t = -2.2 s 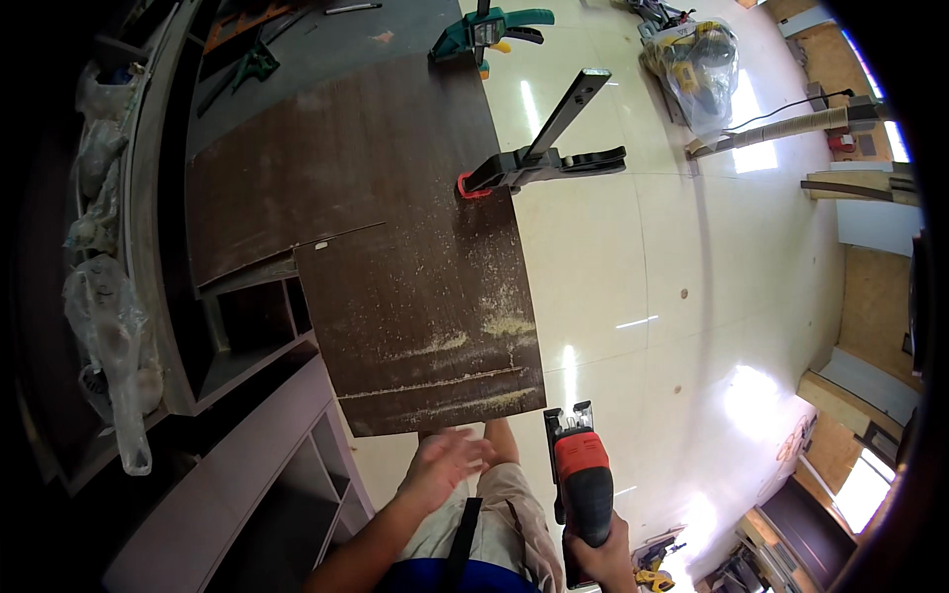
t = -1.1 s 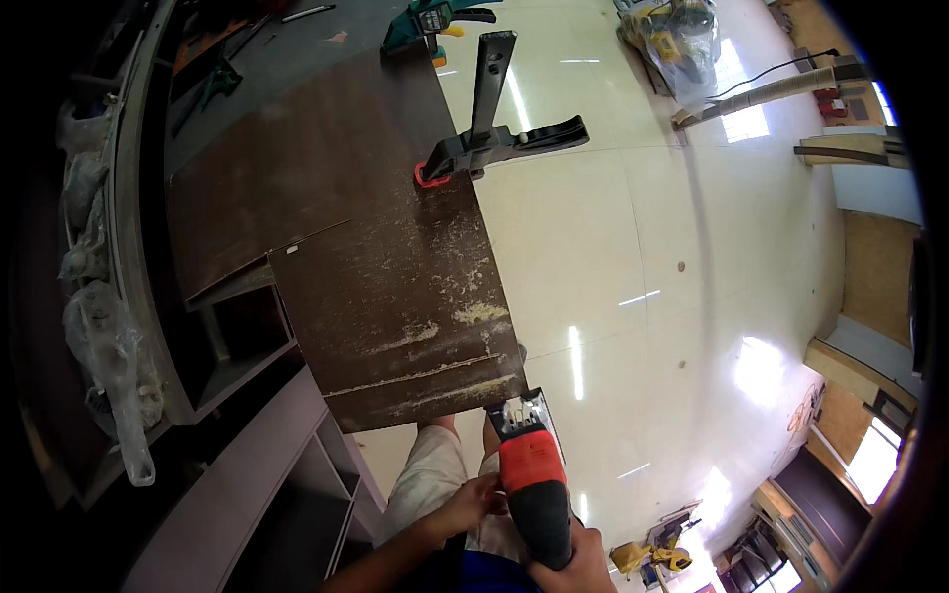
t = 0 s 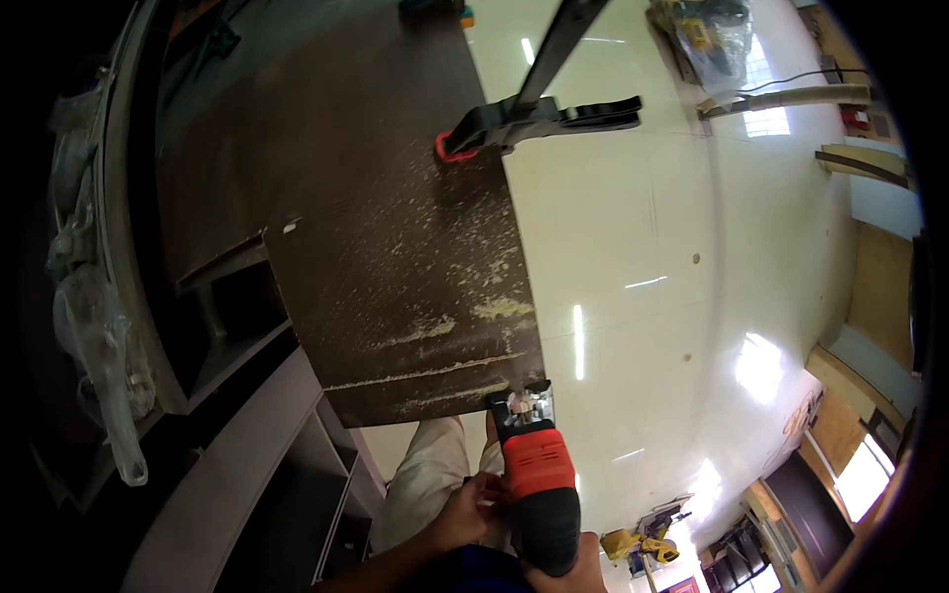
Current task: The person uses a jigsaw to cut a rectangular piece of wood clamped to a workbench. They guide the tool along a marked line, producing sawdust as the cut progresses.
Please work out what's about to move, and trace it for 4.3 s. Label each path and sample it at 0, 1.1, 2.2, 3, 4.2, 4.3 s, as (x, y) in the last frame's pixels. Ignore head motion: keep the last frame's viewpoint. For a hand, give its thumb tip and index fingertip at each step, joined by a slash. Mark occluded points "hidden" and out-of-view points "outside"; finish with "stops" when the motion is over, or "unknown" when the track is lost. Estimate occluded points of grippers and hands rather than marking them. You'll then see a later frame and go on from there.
red and black jigsaw: (538, 474) (517, 490) (536, 489) (550, 484) stops
left hand: (511, 509)/(508, 486) (523, 516)/(529, 502) (514, 504)/(517, 496) stops

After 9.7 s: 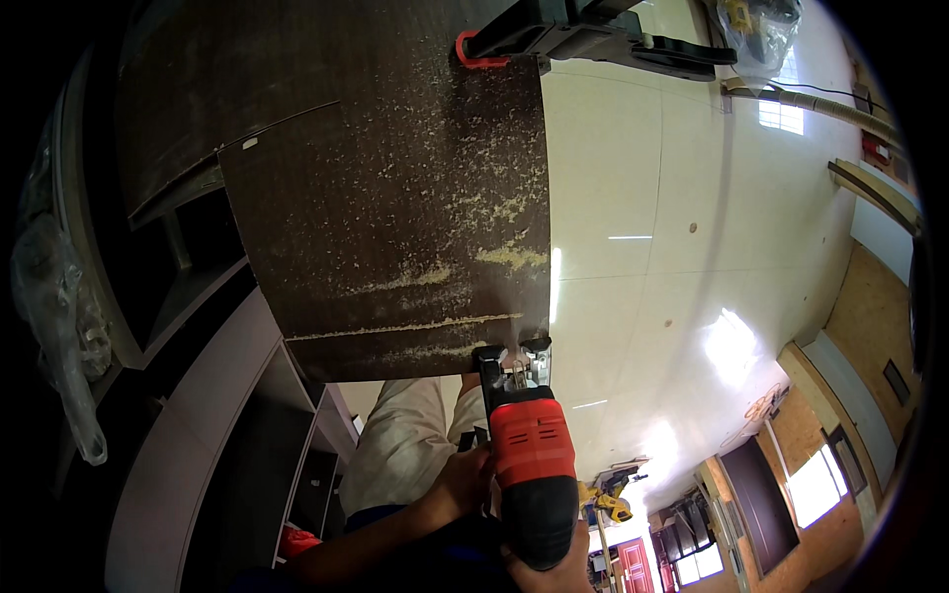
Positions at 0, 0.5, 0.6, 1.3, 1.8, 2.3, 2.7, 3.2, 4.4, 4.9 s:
left hand: (507, 457)/(508, 450) (505, 457)/(507, 449) (502, 458)/(504, 449) (509, 472)/(510, 450) (507, 477)/(512, 455) (503, 475)/(508, 462) (507, 479)/(515, 458) (507, 477)/(517, 455) (514, 472)/(519, 450) (510, 462)/(513, 444)

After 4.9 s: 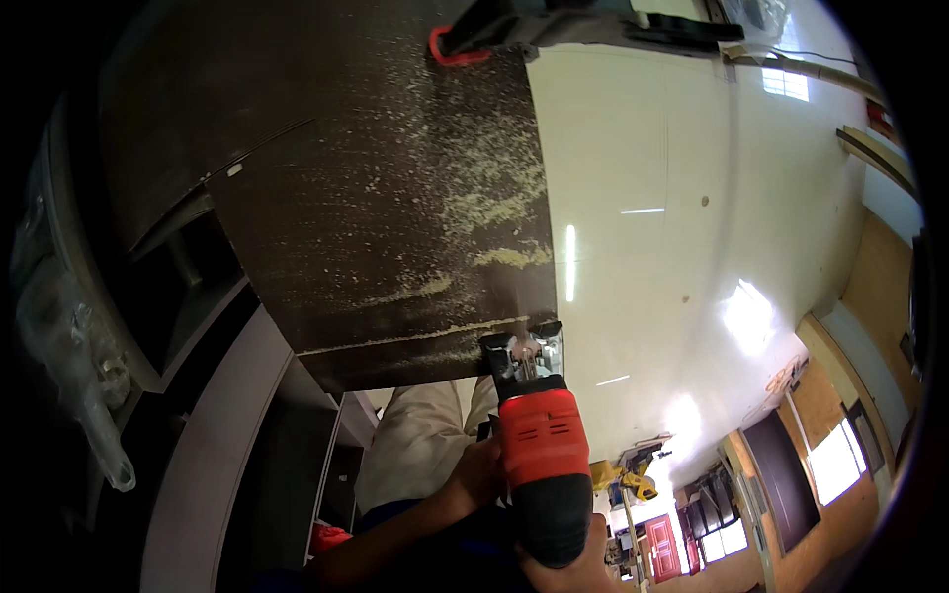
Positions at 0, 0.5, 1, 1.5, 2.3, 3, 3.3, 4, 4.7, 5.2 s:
right hand: (519, 540)/(524, 533) (522, 541)/(524, 525) (520, 542)/(524, 531) (521, 539)/(524, 526) (509, 560)/(526, 523) stops

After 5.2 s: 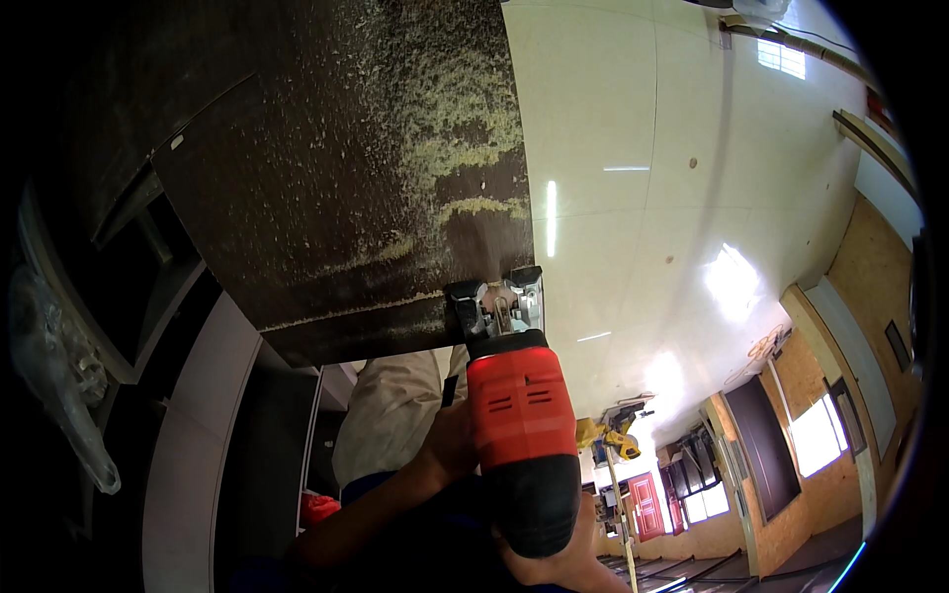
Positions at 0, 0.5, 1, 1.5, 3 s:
right hand: (491, 535)/(503, 512) (496, 521)/(502, 498) stops

